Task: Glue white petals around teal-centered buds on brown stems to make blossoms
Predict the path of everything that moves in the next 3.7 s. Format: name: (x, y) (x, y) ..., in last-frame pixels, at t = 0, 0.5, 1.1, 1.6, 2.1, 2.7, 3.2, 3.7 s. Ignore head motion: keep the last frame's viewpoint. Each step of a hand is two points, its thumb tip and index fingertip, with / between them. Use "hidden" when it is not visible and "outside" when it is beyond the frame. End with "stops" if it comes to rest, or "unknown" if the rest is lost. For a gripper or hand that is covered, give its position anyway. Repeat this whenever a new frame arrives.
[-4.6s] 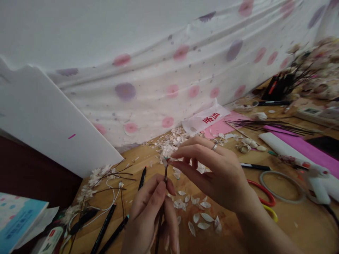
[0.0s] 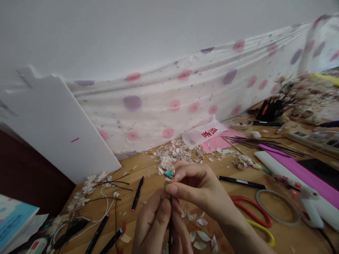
brown stem with teal-centered blossom: (170, 200) (168, 201) (170, 199) (168, 197) (168, 196) (167, 198) (164, 200) (163, 191)
white petal: (171, 181) (169, 181) (172, 181) (172, 178) (171, 175) (169, 177) (168, 187) (167, 200)
right hand: (165, 195)/(173, 192) (165, 198)/(172, 192) (166, 190)/(172, 193) (163, 188)/(167, 192) (166, 177)/(167, 195) (166, 181)/(163, 197) (162, 189)/(162, 192) (166, 199)/(160, 189)

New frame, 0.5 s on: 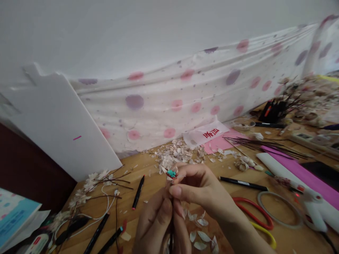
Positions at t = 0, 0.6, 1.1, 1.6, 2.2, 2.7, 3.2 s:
brown stem with teal-centered blossom: (172, 200) (172, 199) (171, 197) (170, 196) (169, 198) (167, 199) (166, 190)
white petal: (173, 181) (175, 180) (175, 177) (174, 175) (172, 177) (171, 186) (170, 199)
right hand: (168, 197)/(175, 192) (169, 189)/(175, 193) (167, 187)/(170, 191) (169, 177)/(169, 194) (169, 181)/(166, 196) (165, 188)/(165, 191) (170, 198)/(164, 188)

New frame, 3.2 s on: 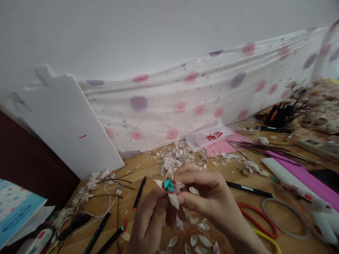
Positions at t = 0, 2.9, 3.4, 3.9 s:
brown stem with teal-centered blossom: (169, 192) (152, 207) (134, 238) (149, 235)
left hand: (165, 194)/(172, 199) (152, 205)/(161, 213) (131, 218)/(145, 238) (148, 216)/(161, 223)
right hand: (173, 199)/(167, 189) (201, 166)/(206, 180) unknown

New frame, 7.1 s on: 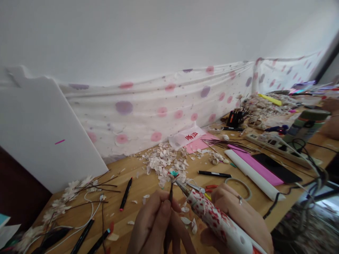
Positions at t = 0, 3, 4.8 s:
white hot glue gun: (215, 217) (252, 183) (252, 183)
white petal: hidden (184, 218) (162, 164)
right hand: (194, 225)/(212, 223) (182, 208)/(184, 212) (163, 163)/(163, 165)

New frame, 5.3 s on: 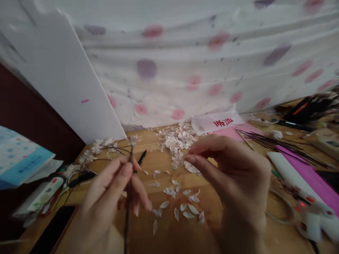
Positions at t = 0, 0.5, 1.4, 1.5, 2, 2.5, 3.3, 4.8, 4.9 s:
brown stem with teal-centered blossom: (129, 187) (163, 184) (165, 187) (166, 187) (167, 188) (168, 185) (169, 182) stops
white petal: (184, 157) (175, 156) (173, 151) stops
left hand: (138, 160)/(139, 172) (162, 172)/(170, 189) (163, 171)/(174, 187) (164, 172)/(175, 189) (167, 175)/(175, 189) (169, 170)/(175, 185) (170, 166)/(178, 181) (173, 164)/(189, 174) (173, 164)/(188, 172)
right hand: (182, 153)/(189, 157) (178, 155)/(182, 158) (179, 149)/(178, 153) (180, 150)/(179, 153) (178, 151)/(179, 152) (178, 149)/(180, 149) (182, 145)/(191, 138) (171, 151)/(162, 166) (171, 151)/(161, 165)

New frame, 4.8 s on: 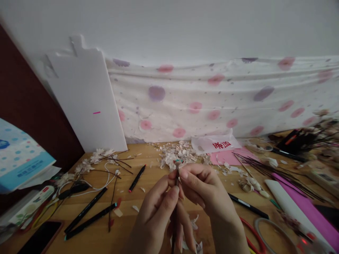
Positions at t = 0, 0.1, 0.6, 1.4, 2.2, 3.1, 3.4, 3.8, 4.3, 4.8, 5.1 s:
brown stem with teal-centered blossom: (175, 200) (176, 200) (176, 199) (176, 198) (175, 199) (179, 199) (181, 199) (179, 198) (175, 198) (167, 195) (169, 193)
white petal: (180, 168) (180, 168) (180, 166) (180, 168) (181, 170) (187, 172) (188, 173) (184, 170) (181, 169) (173, 165) (174, 165)
left hand: (179, 182)/(192, 193) (179, 182)/(191, 192) (180, 184)/(190, 184) (179, 183)/(196, 185) (178, 189)/(184, 184) (178, 196)/(184, 184) (182, 195)/(190, 185) (176, 198)/(178, 211) (174, 194)/(171, 216) (168, 183)/(167, 198) (170, 182)/(176, 197)
right hand: (178, 169)/(168, 183) (178, 169)/(168, 182) (180, 168)/(167, 182) (180, 167)/(167, 182) (182, 169)/(169, 189) (193, 178)/(176, 193) (185, 174)/(170, 194) (183, 175)/(166, 191) (179, 172)/(164, 191) (169, 165)/(159, 175) (179, 166)/(176, 172)

